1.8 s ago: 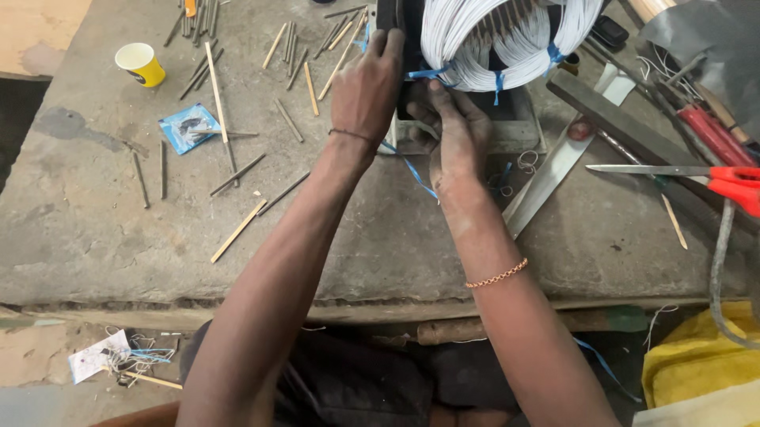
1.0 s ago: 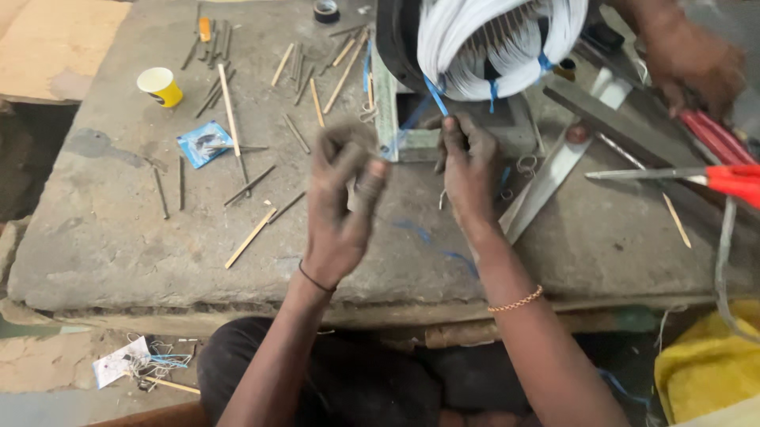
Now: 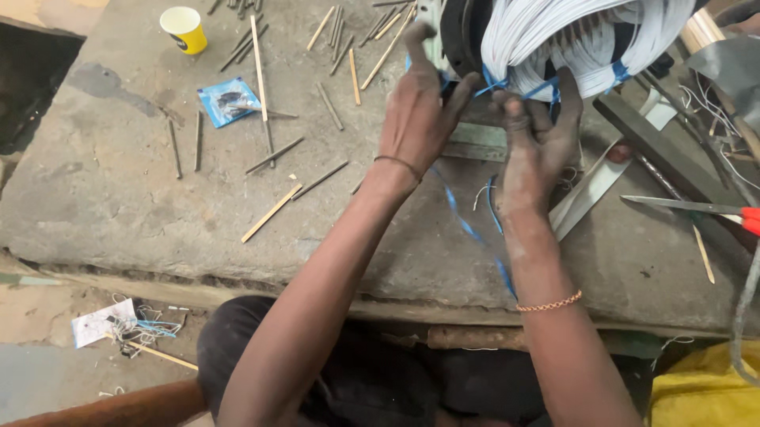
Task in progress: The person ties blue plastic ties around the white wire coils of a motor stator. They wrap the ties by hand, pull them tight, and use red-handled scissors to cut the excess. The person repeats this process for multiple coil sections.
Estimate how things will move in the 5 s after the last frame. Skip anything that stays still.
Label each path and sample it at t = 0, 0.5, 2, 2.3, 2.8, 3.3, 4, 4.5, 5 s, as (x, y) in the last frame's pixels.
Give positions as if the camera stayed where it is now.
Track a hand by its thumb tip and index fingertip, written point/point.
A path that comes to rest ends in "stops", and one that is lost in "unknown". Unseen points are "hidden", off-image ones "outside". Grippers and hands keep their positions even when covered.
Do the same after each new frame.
long blue plastic tie: (456, 211) (462, 210) (477, 227) (491, 239) (494, 237) (480, 250) (485, 230) (480, 233) (484, 237)
left hand: (471, 75)/(421, 40) (473, 96)/(463, 84) (464, 69)/(450, 78) (465, 71)/(456, 74) (470, 73)/(458, 78) (495, 139)/(488, 112) (490, 133)/(487, 121) (476, 138)/(464, 138) (481, 137)/(463, 140)
right hand: (514, 107)/(554, 75) (541, 87)/(525, 99) (607, 73)/(575, 84) (580, 70)/(562, 79) (590, 94)/(572, 102) (583, 117)/(558, 131) (527, 134)/(533, 114) (483, 145)/(486, 118) (510, 144)/(498, 112)

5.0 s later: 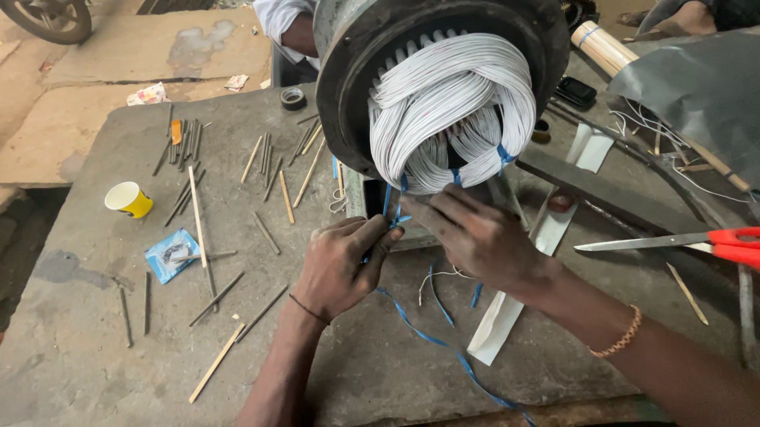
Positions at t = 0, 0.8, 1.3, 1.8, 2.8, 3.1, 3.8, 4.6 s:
long blue plastic tie: (425, 336) (421, 335) (427, 336) (429, 353) (383, 269) (418, 316) (408, 320) (407, 297)
left hand: (395, 236)/(381, 240) (390, 233)/(378, 217) (377, 224)/(381, 201) (400, 222)/(403, 213) (328, 175)/(347, 205) (405, 195)/(388, 176) (406, 225)/(407, 199) (412, 220)/(397, 209)
right hand: (436, 226)/(409, 205) (378, 207)/(375, 191) (381, 200)/(375, 170) (413, 211)/(404, 214) (426, 221)/(437, 242) (476, 251)/(468, 235) (495, 244)/(482, 223) (496, 252)/(478, 234)

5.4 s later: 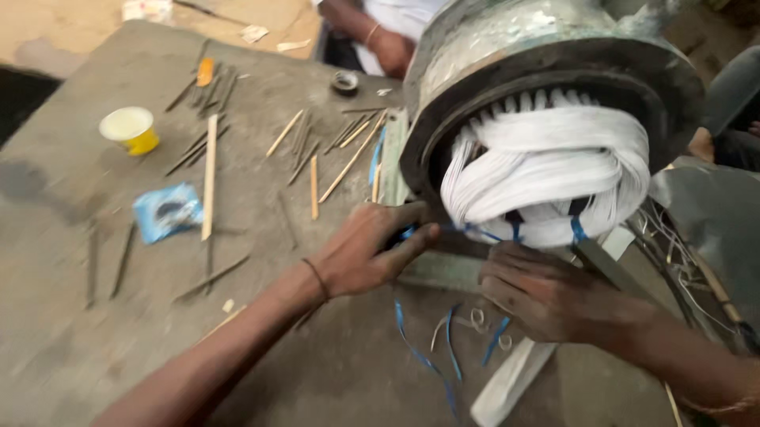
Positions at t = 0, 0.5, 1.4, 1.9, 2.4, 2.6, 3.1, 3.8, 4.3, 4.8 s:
long blue plastic tie: (422, 358) (433, 383) (442, 407) (441, 412) (449, 425) (470, 421) (456, 412) (424, 364) (412, 385) outside
left hand: (439, 241)/(430, 235) (452, 256)/(442, 242) (462, 260)/(461, 250) (454, 264)/(456, 251) (437, 279)/(432, 260) (417, 276)/(407, 260) (419, 251)/(414, 245) (398, 224)/(397, 225) (388, 208)/(382, 203) (407, 262)/(399, 242)
right hand: (487, 302)/(484, 287) (464, 221)/(454, 210) (474, 241)/(470, 256) (490, 258)/(481, 262) (473, 288)/(459, 283) (461, 296)/(434, 282) (512, 246)/(502, 236) (545, 207)/(538, 215) (517, 156)/(521, 175) outside/(754, 314)

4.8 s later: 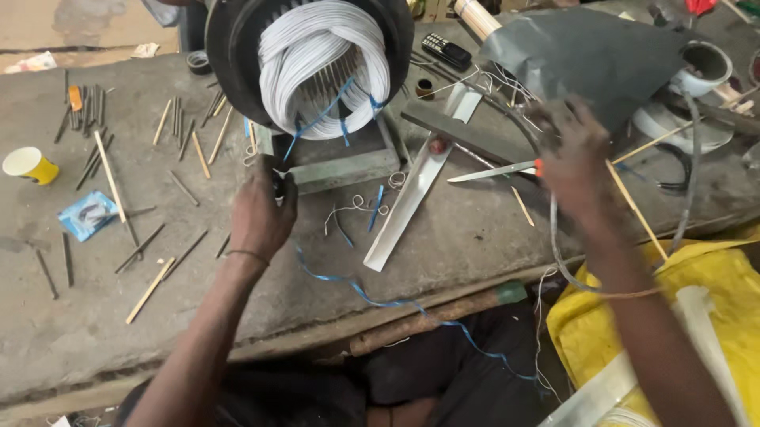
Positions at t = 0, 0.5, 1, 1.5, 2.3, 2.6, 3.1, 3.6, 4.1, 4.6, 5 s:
red-handled scissors: (534, 167) (546, 174) (403, 163) (366, 168) (398, 182) (449, 195) (435, 174) (352, 163) (474, 211) (500, 184) (500, 184)
long blue plastic tie: (386, 302) (370, 305) (360, 294) (355, 291) (358, 298) (356, 309) (366, 283) (367, 273) (346, 330) (411, 402) (369, 363)
short blue plastic tie offcut: hidden hidden hidden hidden (338, 108) (338, 108) (284, 152) (251, 168) (221, 245) stops
left hand: (291, 179)/(279, 167) (301, 165)/(294, 169) (298, 167)/(292, 167) (297, 170)/(292, 171) (298, 187)/(288, 187) (317, 181)/(301, 160) (296, 153)/(286, 154) (287, 149)/(289, 163) (257, 234)/(232, 227) (390, 292)/(397, 261) (329, 245)/(341, 206)
right hand: (546, 133)/(532, 110) (575, 191)/(554, 162) (413, 183)/(398, 160) (378, 188)/(358, 157) (413, 204)/(389, 173) (475, 217)/(446, 189) (453, 191)/(432, 163) (369, 177)/(355, 156) (489, 232)/(478, 200) (461, 268)/(458, 234) (354, 261)/(347, 237)

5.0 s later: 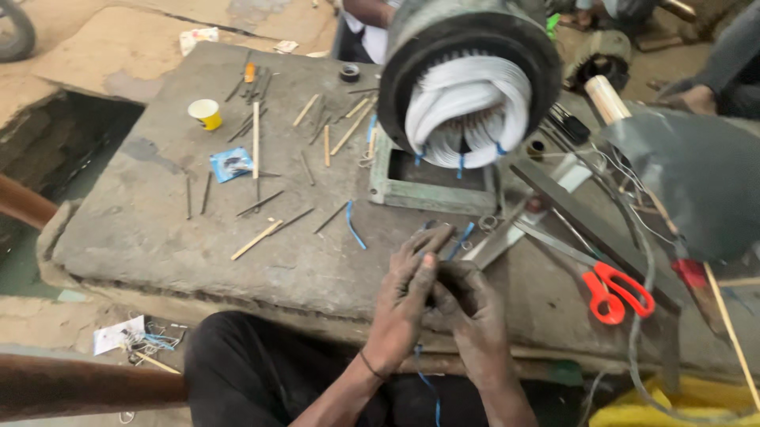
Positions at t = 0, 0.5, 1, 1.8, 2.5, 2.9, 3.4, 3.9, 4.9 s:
long blue plastic tie: (425, 380) (462, 262) (456, 231) (462, 213) (464, 156) (449, 177) (426, 146) (406, 172) (366, 278)
left hand: (432, 261)/(447, 232) (411, 116)/(412, 85) (399, 133)/(398, 120) (426, 99)/(419, 100) (400, 128)/(414, 133) (393, 96)/(412, 102) (420, 146)/(433, 157) (390, 189)/(382, 171) (382, 179)/(364, 164)
right hand: (437, 283)/(436, 260) (460, 114)/(473, 91) (451, 144)/(476, 116) (448, 127)/(449, 100) (454, 165)/(454, 162) (441, 139)/(435, 130) (434, 206)/(432, 199) (419, 135)/(428, 138) (430, 124)/(428, 121)

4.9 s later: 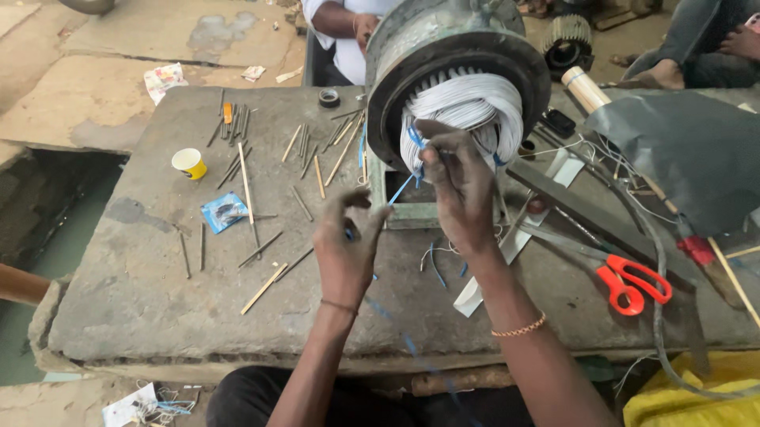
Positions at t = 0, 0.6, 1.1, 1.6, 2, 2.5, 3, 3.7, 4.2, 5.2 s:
long blue plastic tie: (386, 314) (415, 287) (408, 279) (412, 290) (416, 296) (441, 293) (418, 314) (426, 308) (417, 288) (347, 280)
left hand: (384, 207)/(363, 194) (410, 176)/(408, 187) (407, 173)/(397, 179) (409, 178)/(397, 183) (410, 178)/(398, 180) (441, 164)/(420, 170) (404, 180)/(394, 185) (413, 179)/(399, 182) (421, 176)/(406, 170) (336, 165)/(331, 174)
right hand: (429, 150)/(425, 146) (457, 199)/(446, 198) (417, 182)/(412, 177) (426, 183)/(408, 179) (431, 185)/(418, 181) (460, 183)/(448, 183) (406, 178)/(399, 178) (424, 171)/(404, 166) (463, 176)/(459, 174) (443, 190)/(457, 175)

